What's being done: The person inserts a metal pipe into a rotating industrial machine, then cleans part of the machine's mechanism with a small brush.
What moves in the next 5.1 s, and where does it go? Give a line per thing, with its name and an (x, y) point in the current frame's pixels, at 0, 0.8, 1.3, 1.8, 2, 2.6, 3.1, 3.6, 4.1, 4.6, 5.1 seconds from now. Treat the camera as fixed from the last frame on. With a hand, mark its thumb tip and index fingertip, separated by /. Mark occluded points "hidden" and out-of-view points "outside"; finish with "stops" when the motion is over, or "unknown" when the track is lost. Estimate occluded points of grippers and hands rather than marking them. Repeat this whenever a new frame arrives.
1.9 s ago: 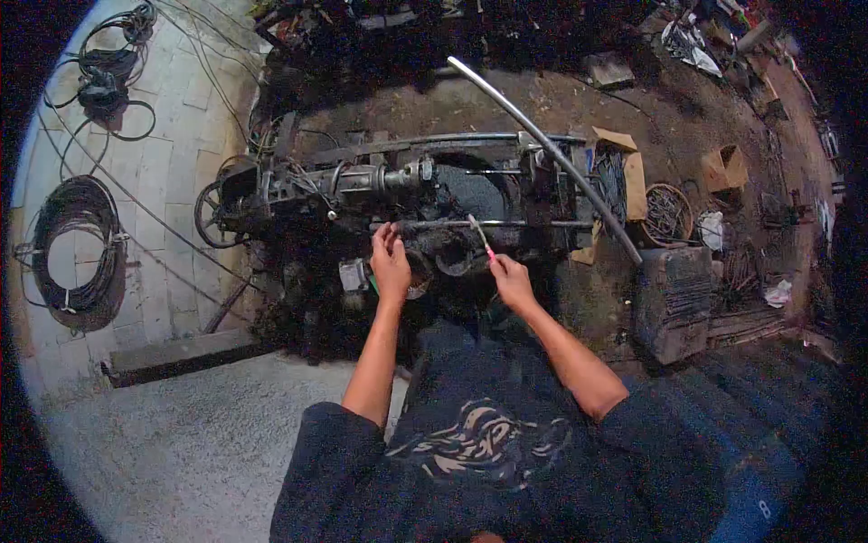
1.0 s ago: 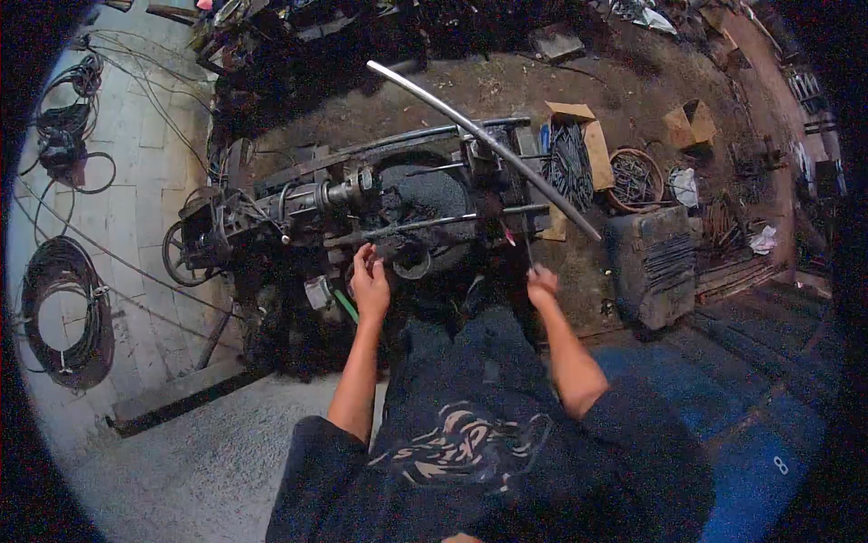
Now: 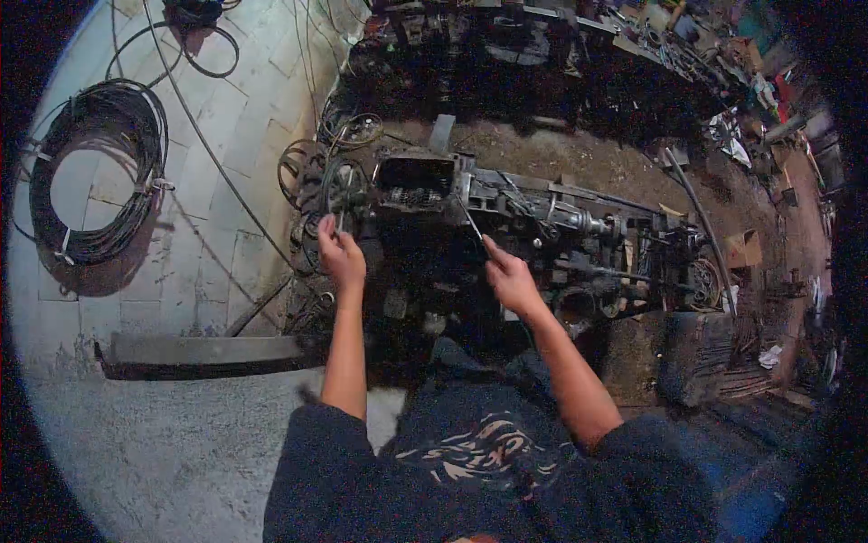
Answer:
thin metal rod: (476, 231) (444, 256) (443, 252) (432, 252) (446, 255) (410, 240) (409, 249) (423, 231) (639, 363) (667, 308) hidden
left hand: (341, 228)/(328, 215) (332, 212)/(322, 211) (331, 211)/(321, 213) (329, 212)/(323, 218) (328, 212)/(321, 215) (337, 193)/(333, 198) (327, 211)/(319, 210) (336, 241)/(317, 232) (509, 334)/(507, 334) (540, 329)/(537, 330) (549, 292)/(533, 303)
right hand: (493, 267)/(487, 240) (432, 223)/(429, 208) (431, 222)/(438, 208) (422, 227)/(423, 217) (430, 228)/(427, 224) (407, 214)/(404, 220) (411, 218)/(412, 222) (426, 261)/(427, 262) (632, 380)/(627, 393) (663, 319)/(661, 323) (739, 295)/(731, 290)

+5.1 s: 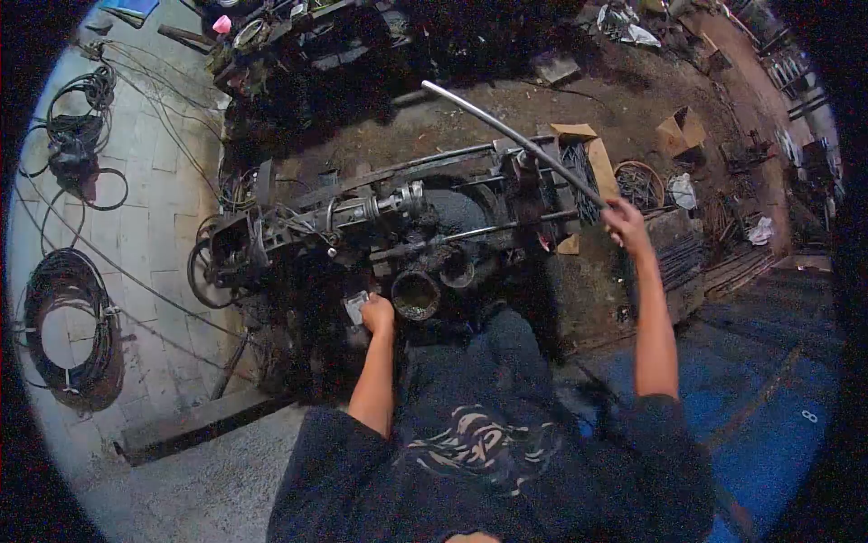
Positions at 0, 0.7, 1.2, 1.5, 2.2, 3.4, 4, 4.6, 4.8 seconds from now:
long shiny metal pipe: (526, 144) (493, 161) (489, 162) stops
right hand: (618, 203)/(608, 199) (571, 216)/(581, 216) (569, 218)/(577, 214) (570, 219)/(576, 208) (570, 218)/(577, 208) (596, 197)/(587, 201) (587, 196)/(580, 201) stops

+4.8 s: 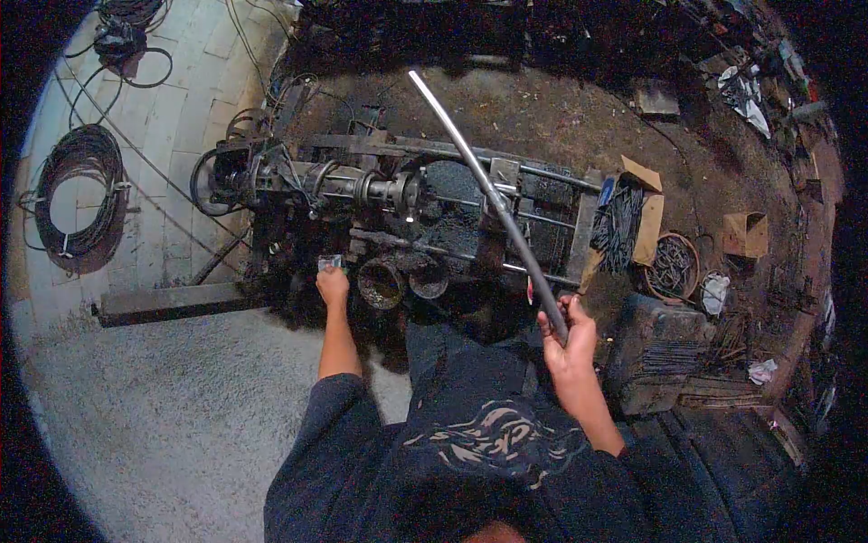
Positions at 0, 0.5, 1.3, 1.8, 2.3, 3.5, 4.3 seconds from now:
right hand: (579, 297)/(568, 299) (580, 296)/(569, 299) (570, 299)/(557, 302) (550, 301)/(558, 281) (543, 303)/(553, 277) (563, 307)/(561, 292) (561, 308)/(562, 298)

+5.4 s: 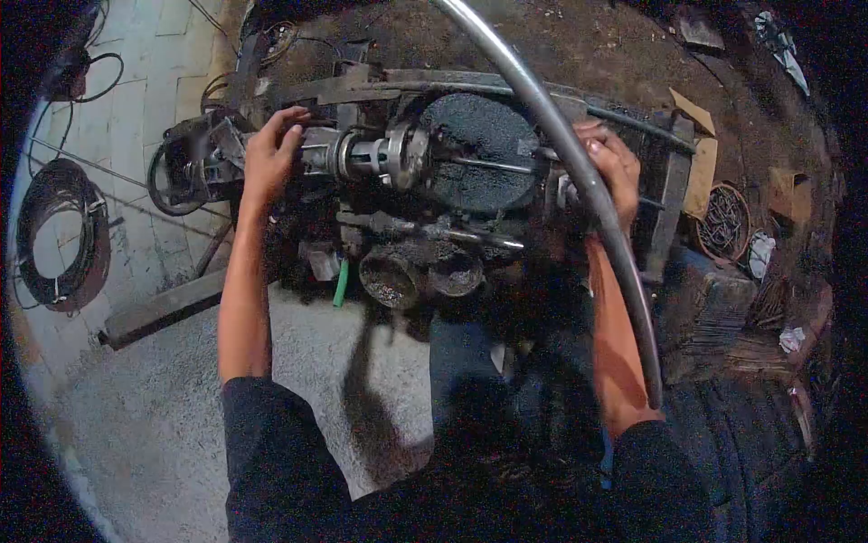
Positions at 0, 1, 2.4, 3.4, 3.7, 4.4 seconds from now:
long shiny metal pipe: (575, 156) (549, 133) (553, 138) (551, 142) (554, 141) (572, 162)
left hand: (298, 126)/(302, 111) (288, 115)/(303, 111) (287, 112)/(300, 109) (285, 112)/(301, 110) (283, 115)/(300, 109) (291, 110)/(303, 107)
right hand: (596, 144)/(564, 141) (591, 121)/(568, 135) (591, 125)/(565, 135) (587, 118)/(565, 133) (588, 123)/(568, 141) (597, 122)/(565, 133)

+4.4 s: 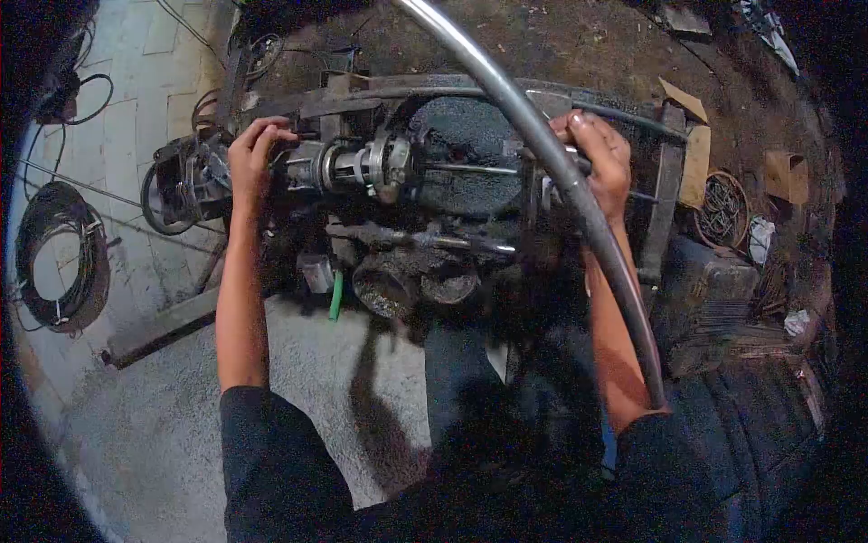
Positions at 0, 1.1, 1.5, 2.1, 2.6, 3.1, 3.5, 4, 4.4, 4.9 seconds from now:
long shiny metal pipe: (556, 160) (609, 211) (616, 195) (579, 174) (559, 162) (556, 151) (554, 147) (533, 139) (535, 137) (536, 146)
right hand: (579, 116)/(547, 130) (544, 181)/(566, 166) (565, 171)/(573, 161) (549, 171)/(551, 156) (529, 181)/(540, 149) (524, 182)/(541, 158) (525, 179)/(547, 173) (521, 170)/(543, 167) (522, 178)/(542, 175) (535, 177)/(532, 165)

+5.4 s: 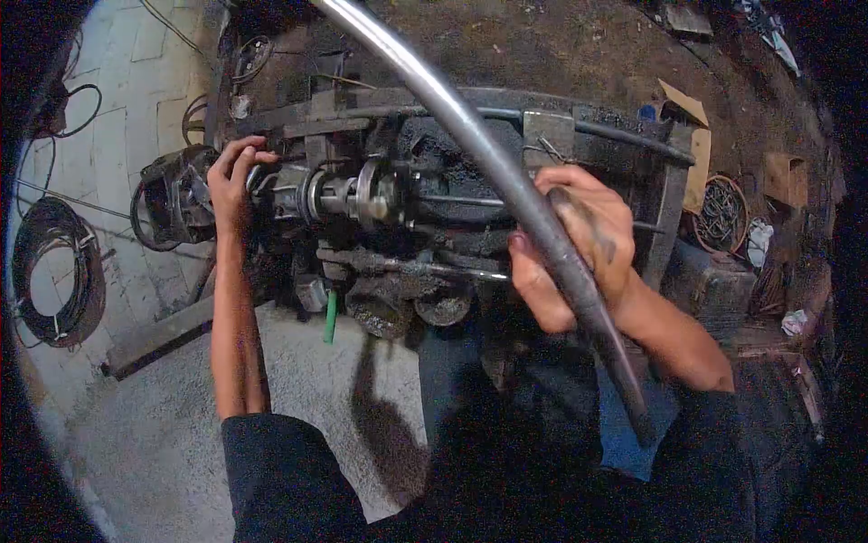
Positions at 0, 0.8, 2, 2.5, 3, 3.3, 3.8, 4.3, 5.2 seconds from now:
long shiny metal pipe: (522, 198) (538, 212) (601, 247) (593, 238) (568, 239) (565, 235) (503, 180) (501, 159) (684, 254)
left hand: (251, 145)/(263, 139) (249, 141)/(261, 135) (259, 141)/(264, 140) (256, 145)/(265, 144) (255, 142)/(264, 142) (269, 197)/(258, 166) (257, 200)/(257, 169) (253, 195)/(257, 168) (250, 190)/(256, 169)
right hand: (535, 231)/(536, 224) (536, 233)/(540, 229) (537, 185)/(529, 162) (539, 164)/(542, 169) (521, 219)/(521, 190) (530, 226)/(530, 206) (524, 248)/(544, 235) (535, 231)/(542, 220) (635, 251)/(645, 230)

